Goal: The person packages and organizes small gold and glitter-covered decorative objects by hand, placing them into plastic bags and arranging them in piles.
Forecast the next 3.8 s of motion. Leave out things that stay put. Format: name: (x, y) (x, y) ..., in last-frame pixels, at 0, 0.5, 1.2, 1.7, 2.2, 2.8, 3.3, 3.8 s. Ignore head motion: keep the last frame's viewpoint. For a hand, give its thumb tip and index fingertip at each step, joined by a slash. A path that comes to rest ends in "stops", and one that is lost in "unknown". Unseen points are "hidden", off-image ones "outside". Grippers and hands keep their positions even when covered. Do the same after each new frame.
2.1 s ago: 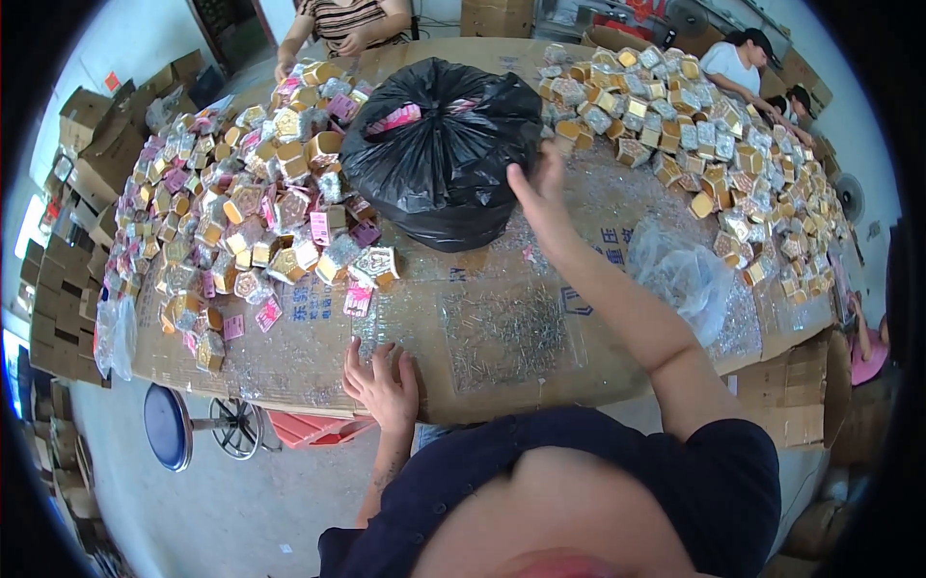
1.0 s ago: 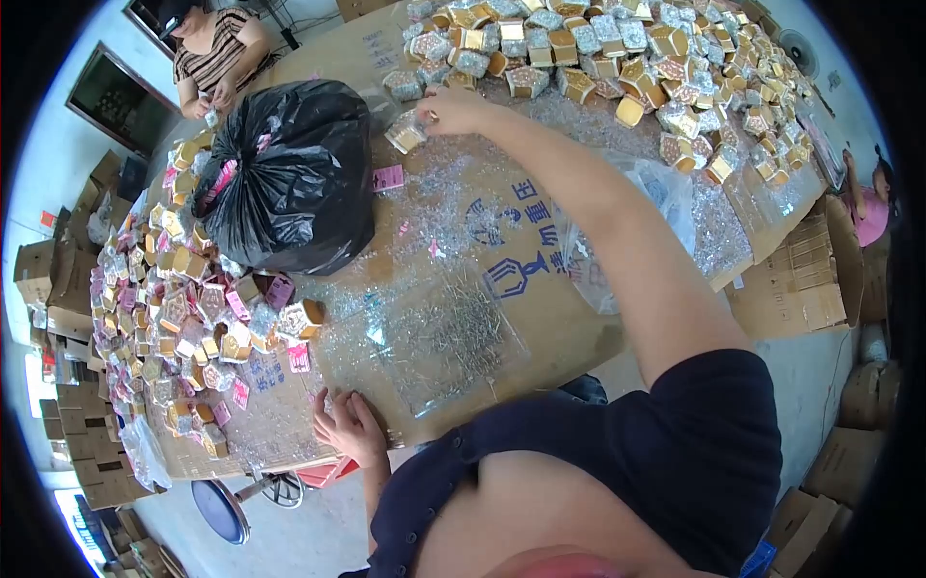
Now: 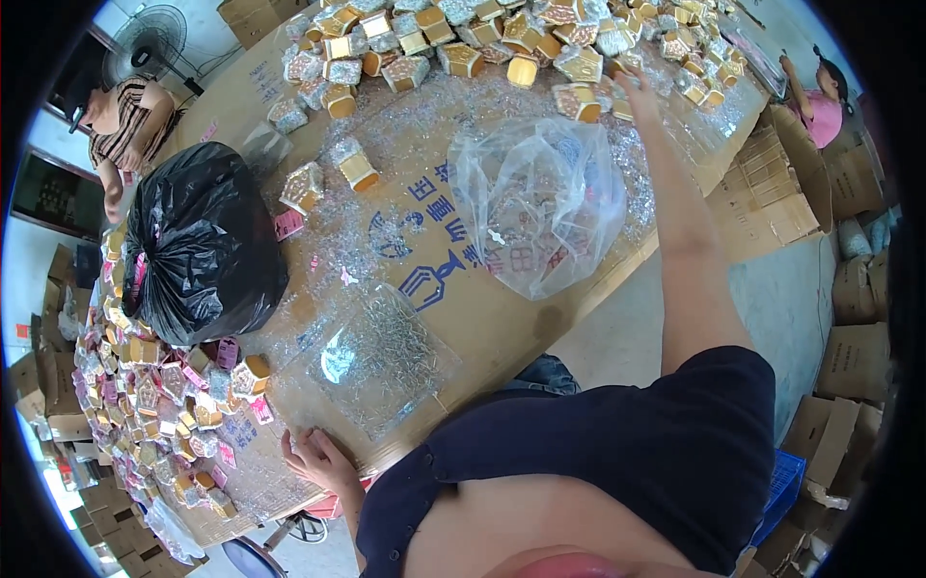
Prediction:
translucent plastic bag: (538, 202) (522, 259) (521, 249) (480, 275) (480, 275) (488, 279) (516, 232) (502, 249)
gold glitter house ornament: (579, 101) (478, 155) (386, 257) stops
left hand: (317, 434)/(307, 432) (307, 431)/(290, 427) (338, 451)/(309, 444) (379, 438)/(362, 424) (472, 395)/(454, 328) (454, 406)/(446, 342) (427, 324)/(442, 299) (451, 178)/(420, 108)
right hand: (613, 73)/(623, 66) (449, 86)/(465, 77) (512, 69)/(510, 63) (425, 86)/(435, 66) (477, 191)/(474, 160) (544, 213)/(534, 196) (587, 90)/(576, 71) (504, 209)/(466, 177)

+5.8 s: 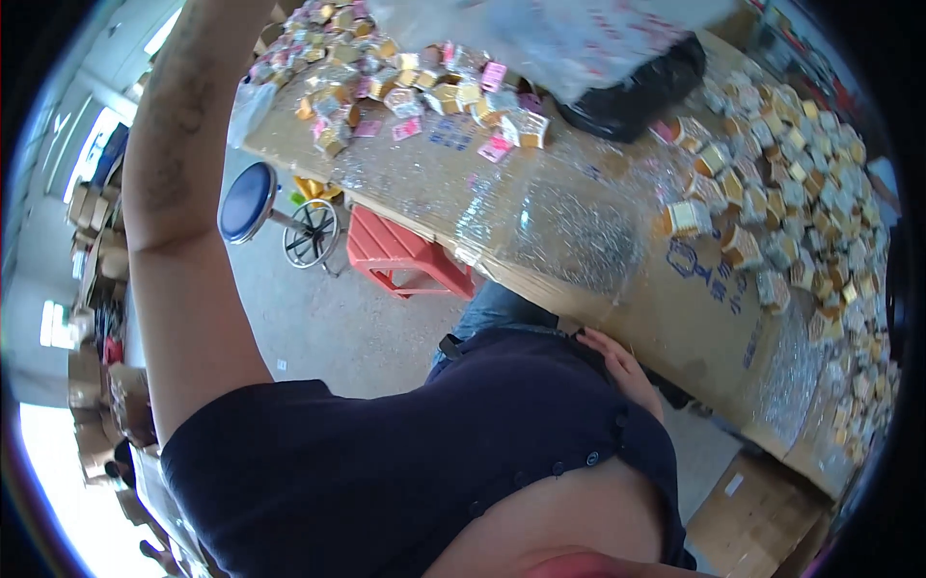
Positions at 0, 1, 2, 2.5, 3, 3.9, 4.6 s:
translucent plastic bag: (557, 36) (288, 98) (303, 92) stops
clear plastic tray of metal pins: (567, 234) (567, 234) (567, 234) (598, 234) (557, 213) (491, 187) (461, 183)
left hand: outside (291, 91)/(274, 89) (499, 241)/(494, 200) (539, 241)/(517, 185) (482, 197)/(486, 164) (411, 170)/(408, 150) (392, 176)/(389, 158)
right hand: (606, 353)/(585, 333) (600, 284)/(601, 274) (610, 369)/(612, 329) (619, 359)/(622, 317) (670, 298)/(680, 260) (623, 249)/(614, 217) (564, 251)/(558, 220)

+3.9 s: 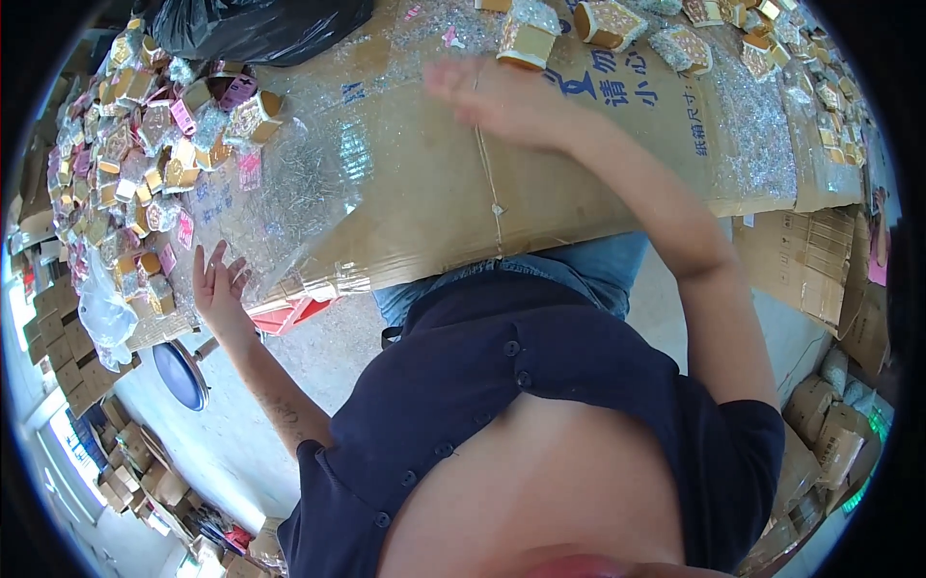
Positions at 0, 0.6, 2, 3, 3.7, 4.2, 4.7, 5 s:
clear plastic tray of metal pins: (287, 195) (261, 224) (259, 226) (447, 147) stops
left hand: (218, 264)/(201, 247) (213, 284)/(198, 268) (214, 291)/(202, 271) (323, 207)/(288, 178) (315, 230)/(279, 205) (314, 233)/(283, 207) (327, 239)/(299, 207) (304, 238)/(282, 205)
right hand: (463, 130)/(422, 107) (401, 198)/(364, 176) (394, 27)/(370, 21) (764, 20)/(775, 26) (742, 26)/(741, 19) outside unknown

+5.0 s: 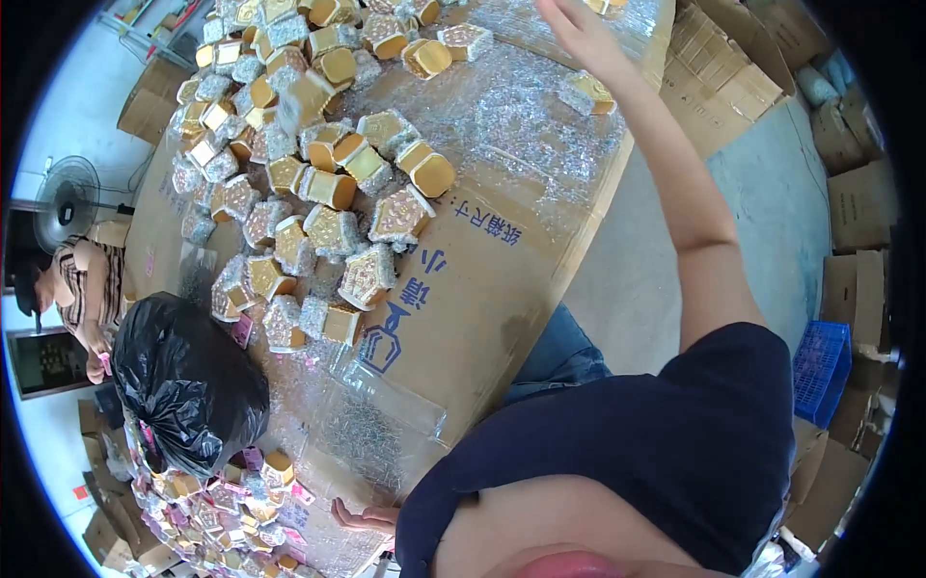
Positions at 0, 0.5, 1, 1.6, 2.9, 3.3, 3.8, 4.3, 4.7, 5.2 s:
gold glitter house ornament: hidden hidden (288, 350) (288, 350) (404, 453) (305, 383) (276, 324) stops
left hand: (358, 515)/(333, 502) (361, 510)/(342, 498) (387, 515)/(352, 511) (393, 501)/(356, 488) (433, 463)/(387, 435) (332, 391)/(261, 372) (309, 436)/(251, 444) (380, 512)/(364, 532) (375, 514)/(357, 528) (376, 518)/(360, 523)
right hand: (520, 8)/(519, 2) (390, 43)/(388, 23) (289, 20)/(274, 17) (222, 120)/(215, 108) (199, 217)/(176, 189) (246, 285)/(195, 268) outside outside (386, 7)/outside (306, 81)/(290, 70)

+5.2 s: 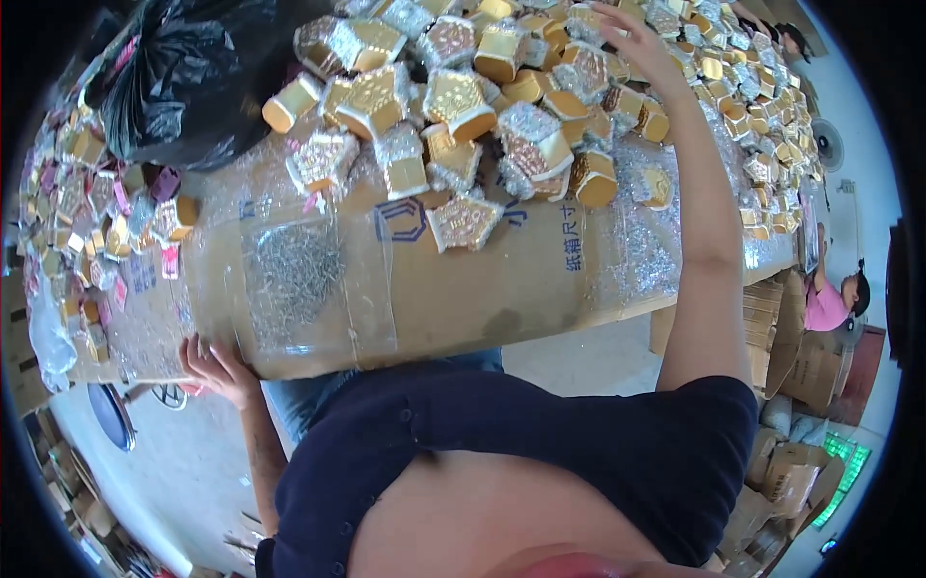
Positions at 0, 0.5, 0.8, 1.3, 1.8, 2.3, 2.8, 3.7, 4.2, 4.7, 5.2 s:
black plastic bag of pink tags: (195, 79) (195, 79) (195, 79) (195, 79) (195, 79) (222, 47) (210, 55) (218, 52) (222, 54) (214, 59) (198, 76)
left hand: (213, 346)/(193, 336) (212, 349)/(197, 338) (219, 339)/(204, 326) (221, 323)/(204, 309) (177, 291)/(156, 270) (168, 24)/(161, 24) (136, 13)/(129, 8) (153, 21)/outside (202, 29)/(174, 30) (193, 39)/(185, 21) (192, 28)/(196, 14)
right hand: (605, 27)/(602, 7) (641, 40)/(643, 38) (643, 62)/(643, 50) (602, 53)/(599, 40) (348, 150)/(339, 133) (340, 185)/(330, 179) (340, 179)/(329, 171) (334, 188)/(324, 178) (203, 75)/(223, 66) (193, 34)/(224, 32) (182, 37)/(207, 31)

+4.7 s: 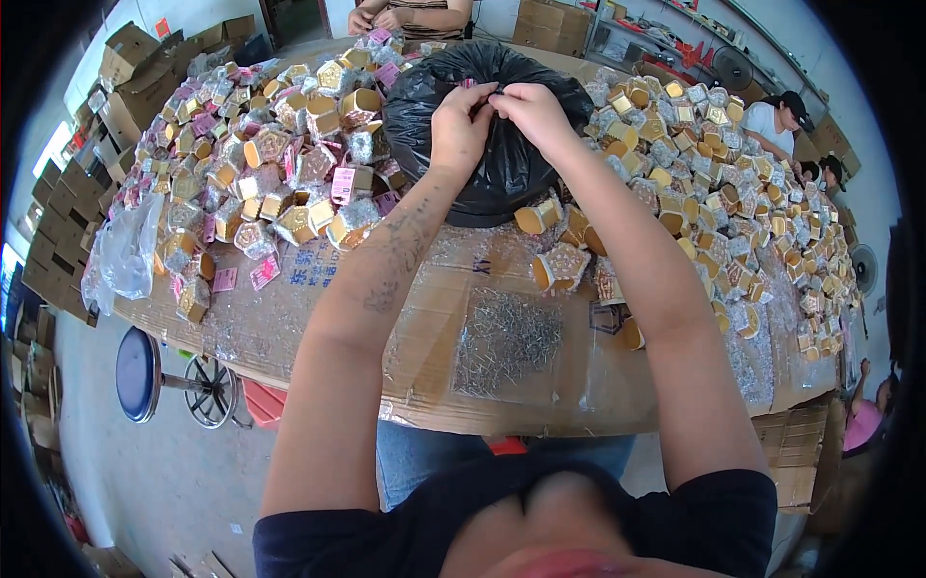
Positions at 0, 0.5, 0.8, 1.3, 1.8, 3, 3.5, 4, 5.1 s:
black plastic bag of pink tags: (485, 133) (485, 138) (489, 137) (478, 142) (481, 128) (510, 220) stops
small pink tag: hidden hidden hidden hidden hidden (407, 274) (413, 124) hidden hidden
left hand: (487, 106)/(488, 86) (495, 97)/(502, 88) (488, 100)/(494, 82) (474, 106)/(446, 74) (444, 214)/(439, 186) (414, 280)/(395, 257) (414, 151)/(409, 119) (438, 338)/(424, 321) (504, 366)/(478, 295)
right hand: (483, 101)/(497, 117) (509, 99)/(517, 109) (512, 113)/(524, 122) (487, 99)/(471, 91) (508, 52)/(500, 39) (567, 352)/(566, 334) (612, 367)/(613, 354) (582, 404)/(592, 368) (586, 389)/(584, 365)

